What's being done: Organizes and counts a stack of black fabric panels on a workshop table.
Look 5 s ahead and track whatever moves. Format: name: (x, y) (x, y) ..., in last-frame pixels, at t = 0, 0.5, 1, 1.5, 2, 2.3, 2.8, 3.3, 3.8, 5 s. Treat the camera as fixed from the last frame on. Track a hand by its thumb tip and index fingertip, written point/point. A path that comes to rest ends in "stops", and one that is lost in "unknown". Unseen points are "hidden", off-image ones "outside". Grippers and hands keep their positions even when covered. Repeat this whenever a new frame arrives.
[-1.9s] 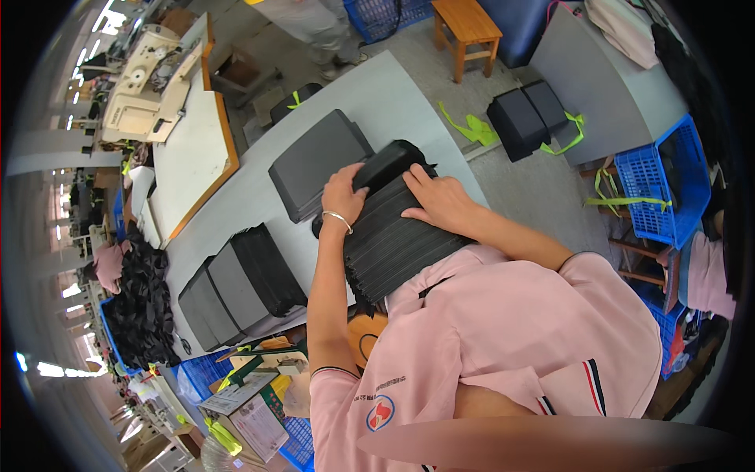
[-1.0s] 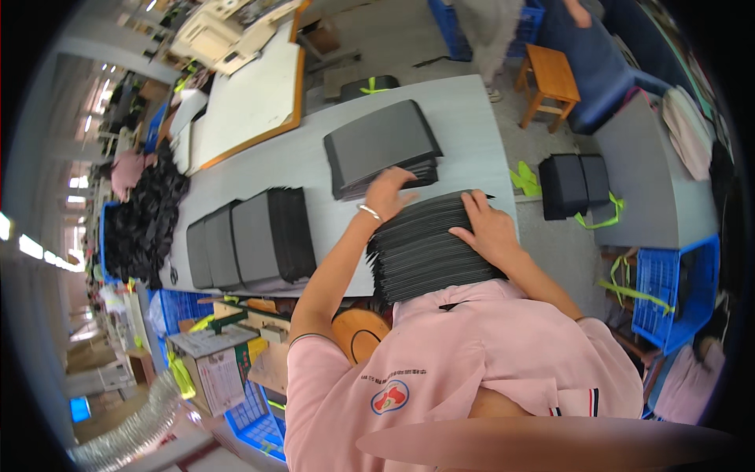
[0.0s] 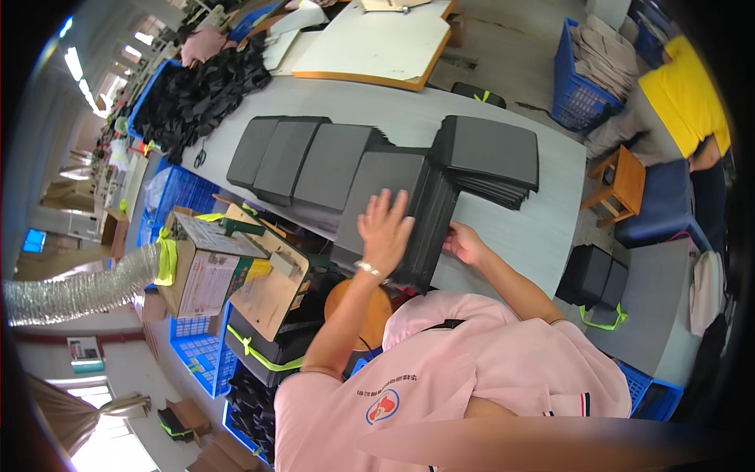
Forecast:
stack of black fabric panels: (395, 215) (399, 215) (399, 204) (395, 205) (355, 168) (349, 125) (349, 106) stops
stack of black fabric panels: (334, 171) (334, 171) (334, 171) (336, 176) (309, 150) (308, 111) (297, 94) stops
stack of black fabric panels: (287, 159) (287, 159) (287, 159) (283, 160) (265, 136) (270, 103) (267, 90) stops
stack of black fabric panels: (250, 151) (250, 151) (250, 151) (250, 151) (231, 124) (241, 96) (246, 89) stops
left hand: (412, 223)/(405, 197) (355, 252)/(353, 246) (311, 239)/(317, 238) (260, 201)/(271, 196) (247, 162)/(258, 157) (254, 136)/(271, 135) (300, 120)/(313, 119) (339, 146)/(338, 144) (510, 248)/(513, 240) (561, 280)/(554, 283)
right hand: (449, 220)/(437, 225) (442, 234)/(450, 234) (424, 233)/(439, 222) (409, 250)/(435, 222) (371, 200)/(395, 183) (357, 146)/(385, 141) (354, 121)/(381, 124) (399, 142)/(391, 120) (627, 270)/(626, 229) (651, 300)/(649, 291)

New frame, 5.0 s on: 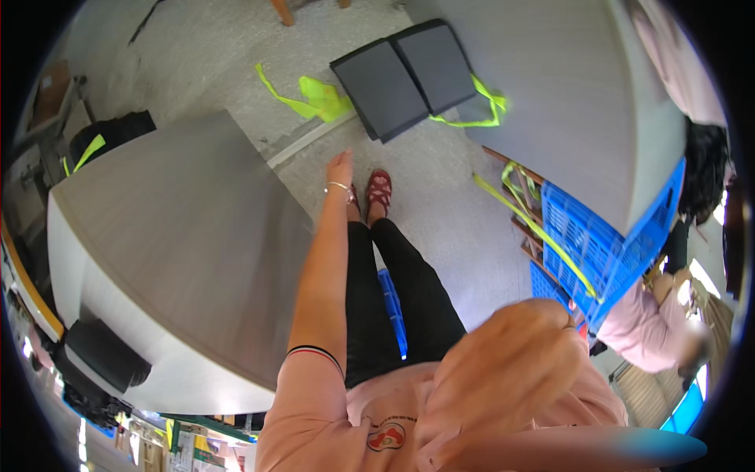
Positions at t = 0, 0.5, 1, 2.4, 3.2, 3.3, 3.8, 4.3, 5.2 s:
thick stack of black fabric panels: (379, 90) (382, 87) (388, 90) (222, 468) (194, 439) (196, 417) (196, 414) (193, 431) (192, 428)
left hand: (352, 142)/(353, 146) (352, 101)/(365, 103) (354, 101)/(367, 105) (261, 451)/(258, 434) (242, 468)/(242, 450) (222, 471)/(214, 461) (173, 405)/(138, 393) (170, 405)/(135, 390) (169, 404)/(134, 389)
right hand: (469, 409)/(431, 404) (393, 104)/(411, 76) (389, 118)/(416, 78) outside/(178, 464) (160, 412)/(154, 380) (167, 413)/(157, 380) (244, 446)/(227, 450) (257, 443)/(250, 448) (257, 442)/(253, 447)

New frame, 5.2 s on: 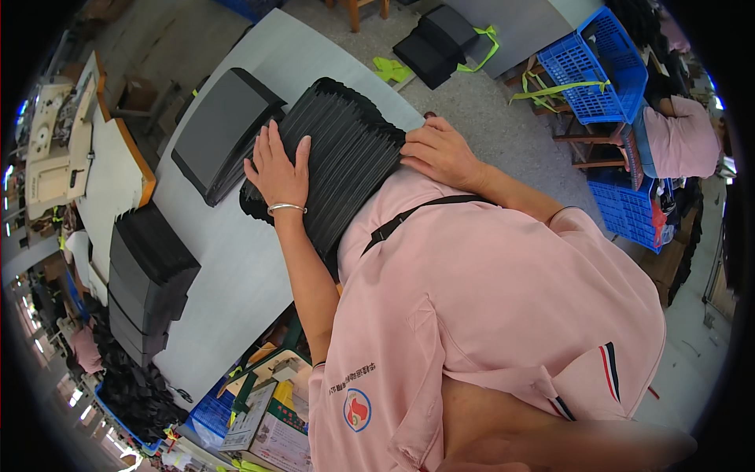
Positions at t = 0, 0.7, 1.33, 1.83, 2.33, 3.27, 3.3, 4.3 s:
right hand: (410, 161)/(408, 153) (416, 161)/(411, 156) (411, 164)/(409, 160) (409, 169)/(409, 167) (413, 167)/(393, 157) (409, 169)/(394, 161) (408, 168)/(391, 159) (405, 168)/(397, 163)

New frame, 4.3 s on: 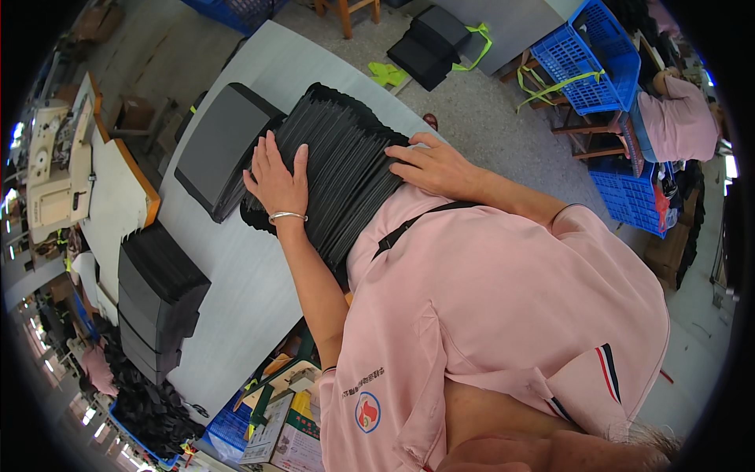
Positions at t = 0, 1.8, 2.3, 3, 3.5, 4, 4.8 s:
right hand: (411, 175)/(403, 170) (403, 170)/(373, 157) (402, 171)/(381, 162) (403, 167)/(367, 152) (400, 167)/(370, 152) (398, 172)/(388, 166) (394, 170)/(365, 154)

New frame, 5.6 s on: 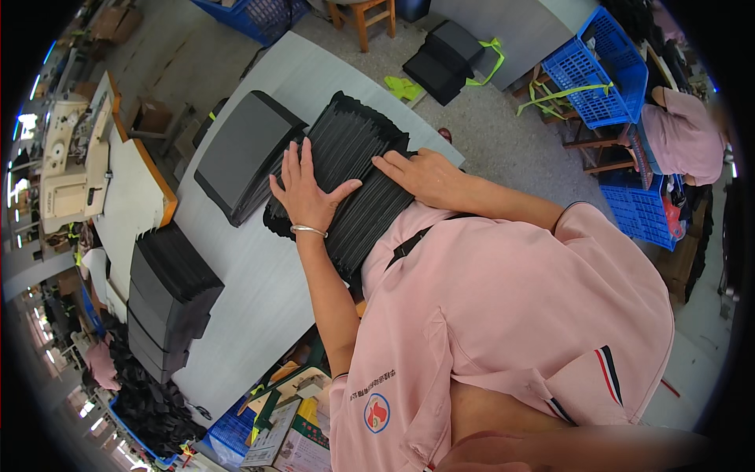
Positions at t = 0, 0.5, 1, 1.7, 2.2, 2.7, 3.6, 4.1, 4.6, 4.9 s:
left hand: (360, 184)/(304, 141) (361, 185)/(306, 141) (352, 174)/(305, 141) (348, 171)/(307, 140) unknown
right hand: (404, 180)/(380, 161) (414, 182)/(387, 170) (413, 180)/(380, 160) (414, 182)/(380, 156) (413, 182)/(383, 161) (384, 192)/(368, 141) (382, 186)/(381, 154) (376, 184)/(367, 136) (377, 177)/(381, 151) (374, 180)/(370, 143)

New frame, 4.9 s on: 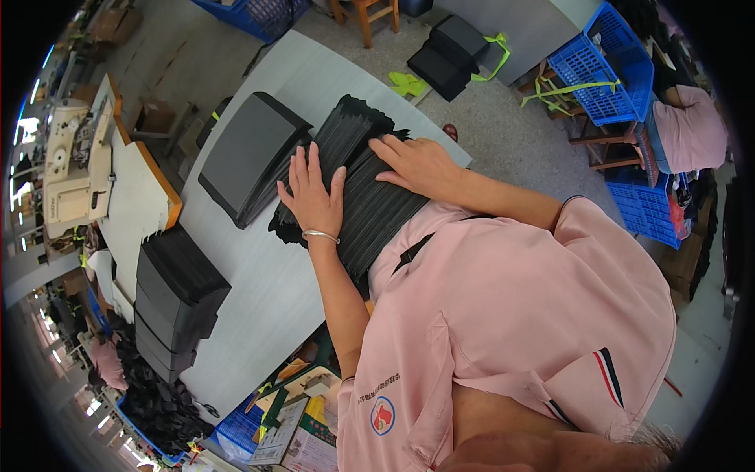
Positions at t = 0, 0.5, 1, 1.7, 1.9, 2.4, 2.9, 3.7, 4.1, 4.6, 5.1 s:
right hand: (380, 182)/(376, 145) (376, 180)/(369, 137) (377, 176)/(383, 152) (369, 174)/(362, 130) (371, 173)/(369, 139) (371, 171)/(378, 148) (363, 169)/(355, 124) (366, 169)/(358, 126) (365, 169)/(362, 131) (365, 167)/(373, 143) (366, 166)/(368, 141)

